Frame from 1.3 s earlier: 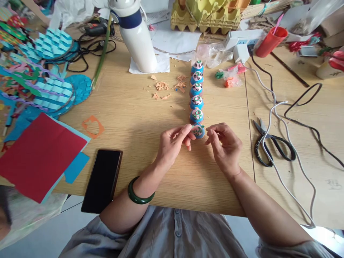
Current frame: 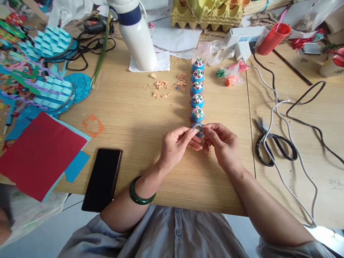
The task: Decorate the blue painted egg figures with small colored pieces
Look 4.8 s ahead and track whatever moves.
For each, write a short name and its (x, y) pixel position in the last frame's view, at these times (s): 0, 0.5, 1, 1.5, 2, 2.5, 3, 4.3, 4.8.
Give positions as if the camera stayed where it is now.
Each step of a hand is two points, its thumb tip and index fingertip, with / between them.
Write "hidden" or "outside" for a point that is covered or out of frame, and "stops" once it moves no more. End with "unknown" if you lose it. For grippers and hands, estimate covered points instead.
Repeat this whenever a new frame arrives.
left hand: (201, 127)/(199, 137) (194, 123)/(200, 128) (197, 127)/(202, 139) (199, 128)/(204, 137) (204, 133)/(203, 130) (198, 128)/(196, 129) (194, 127)/(191, 129) (194, 120)/(190, 124) (187, 121)/(190, 120)
right hand: (205, 127)/(203, 129) (205, 128)/(203, 128) (202, 132)/(200, 130) (201, 131)/(202, 132) (201, 131)/(204, 134) (207, 127)/(204, 127) (210, 122)/(206, 125) (206, 127)/(205, 126) (221, 120)/(222, 115)

